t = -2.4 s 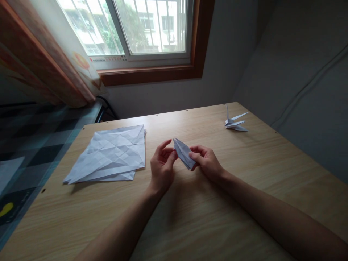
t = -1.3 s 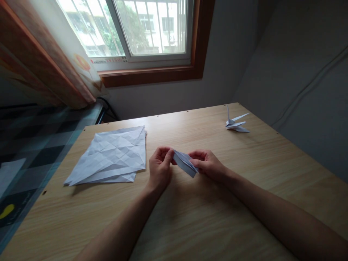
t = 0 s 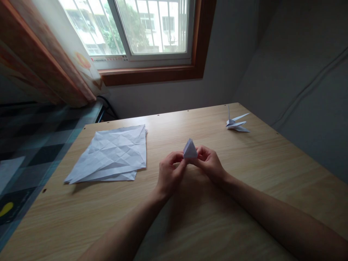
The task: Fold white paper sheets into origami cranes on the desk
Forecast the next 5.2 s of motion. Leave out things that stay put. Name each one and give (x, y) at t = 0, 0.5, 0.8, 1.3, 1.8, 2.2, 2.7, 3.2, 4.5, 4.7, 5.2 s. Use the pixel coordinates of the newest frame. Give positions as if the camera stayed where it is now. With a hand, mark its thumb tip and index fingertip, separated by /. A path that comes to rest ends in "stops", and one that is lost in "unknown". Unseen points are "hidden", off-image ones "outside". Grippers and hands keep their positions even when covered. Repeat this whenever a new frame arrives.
white origami paper: (190, 151) (189, 148) (188, 146) (189, 150) (188, 156) (189, 158) (192, 153) (191, 155) (188, 167) stops
left hand: (188, 158)/(188, 159) (188, 159)/(181, 151) (187, 159)/(184, 154) (180, 158)/(187, 161) (189, 161)/(180, 153) (188, 161)/(186, 157) (185, 157)/(181, 156) (186, 158)/(186, 150) (189, 162)/(181, 164) (189, 162)/(177, 166) (190, 164)/(189, 160)
right hand: (190, 161)/(197, 161) (190, 157)/(196, 149) (192, 155)/(197, 145) (198, 156)/(191, 159) (191, 156)/(194, 150) (193, 154)/(193, 156) (191, 155)/(195, 155) (187, 165)/(187, 157) (188, 166)/(192, 158) (188, 165)/(196, 155) (188, 163)/(188, 160)

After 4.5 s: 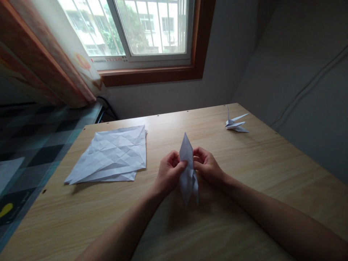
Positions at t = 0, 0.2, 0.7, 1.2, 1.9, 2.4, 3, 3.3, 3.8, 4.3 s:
white origami paper: (188, 167) (189, 170) (189, 169) (190, 167) (187, 160) (186, 160) (189, 161) (191, 164) (191, 164) (184, 152)
left hand: (188, 162)/(180, 164) (189, 162)/(177, 166) (189, 164)/(188, 160) (190, 166)/(182, 161) (188, 160)/(178, 143) (183, 158)/(182, 159) (186, 166)/(183, 153) (187, 165)/(188, 153) (187, 164)/(188, 153) (178, 154)/(177, 146)
right hand: (187, 166)/(192, 158) (187, 165)/(195, 155) (188, 164)/(188, 160) (188, 162)/(190, 159) (188, 166)/(189, 151) (192, 168)/(188, 152) (193, 160)/(192, 146) (194, 165)/(190, 149) (196, 166)/(189, 152) (191, 157)/(195, 151)

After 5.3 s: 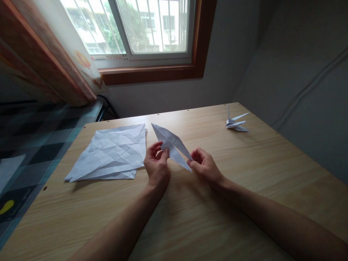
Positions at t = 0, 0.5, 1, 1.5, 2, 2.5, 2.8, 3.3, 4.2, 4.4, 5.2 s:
white origami paper: (172, 144) (179, 148) (183, 151) (185, 152) (188, 157) (184, 157) (190, 152) (180, 156) (188, 155) (190, 154) (198, 161)
left hand: (169, 149)/(161, 143) (176, 152)/(165, 145) (178, 153)/(176, 149) (184, 157)/(176, 143) (181, 152)/(180, 156) (169, 147)/(172, 145) (190, 166)/(186, 147) (170, 149)/(172, 150) (180, 153)/(176, 155) (176, 151)/(173, 156) (176, 154)/(169, 145)
right hand: (186, 161)/(192, 161) (187, 160)/(191, 145) (193, 152)/(191, 143) (191, 156)/(192, 146) (199, 148)/(193, 146) (189, 163)/(190, 143) (193, 150)/(195, 144) (193, 161)/(188, 146) (200, 147)/(204, 154) (202, 146)/(210, 152) (209, 143)/(208, 139)

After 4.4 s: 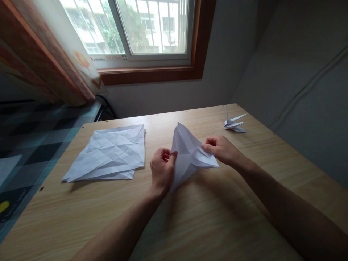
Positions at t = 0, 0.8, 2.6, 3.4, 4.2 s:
white origami paper: (189, 154) (196, 161) (122, 147) (116, 146) (116, 146)
white paper crane: (232, 125) (232, 125) hidden (193, 142) (186, 149)
left hand: (175, 152)/(172, 156) (175, 154)/(168, 145) (139, 151)/(133, 139) (177, 149)/(168, 140) (183, 153)/(178, 148)
right hand: (201, 146)/(208, 153) (208, 143)/(206, 140) unknown

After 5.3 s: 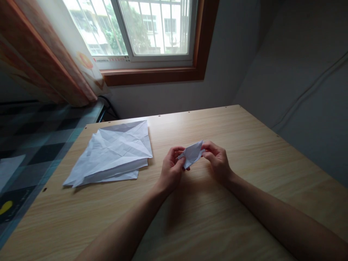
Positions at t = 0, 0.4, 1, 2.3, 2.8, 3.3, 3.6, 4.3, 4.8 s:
white paper crane: (191, 154) (190, 153) (191, 153) (195, 160) (188, 150) (192, 156) (193, 153) (188, 148) (189, 149)
left hand: (188, 158)/(184, 152) (187, 156)/(182, 151) (187, 157)/(183, 151) (195, 160)/(192, 155) (189, 156)/(182, 154) (190, 158)/(189, 163) (187, 158)/(187, 152) (195, 161)/(194, 158) (198, 164)/(194, 155)
right hand: (202, 152)/(199, 152) (201, 153)/(198, 150) (202, 152)/(198, 148) (202, 147)/(196, 154) (195, 154)/(189, 153) (196, 151)/(194, 153) (198, 150)/(196, 151) (194, 159)/(195, 157) (193, 160)/(197, 160)

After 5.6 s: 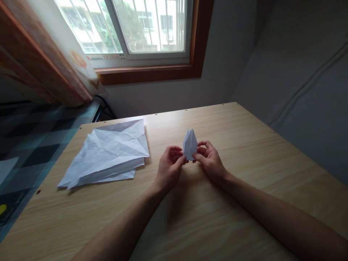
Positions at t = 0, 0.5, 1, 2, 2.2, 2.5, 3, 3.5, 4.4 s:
white paper crane: (190, 146) (189, 145) (190, 156) (183, 151) (184, 153) (188, 153) (187, 157) (186, 155) (183, 150)
left hand: (188, 157)/(182, 152) (186, 158)/(186, 154) (190, 161)/(181, 156) (184, 153)/(181, 156) (183, 152)/(174, 150) (188, 156)/(186, 157) (188, 156)/(188, 159) (186, 154)/(177, 149) (186, 155)/(180, 152)
right hand: (192, 154)/(197, 147) (195, 153)/(193, 153) (191, 156)/(198, 145) (187, 163)/(190, 154) (188, 162)/(190, 155) (193, 155)/(195, 159) (190, 163)/(194, 165) (190, 159)/(196, 148) (192, 155)/(196, 151)

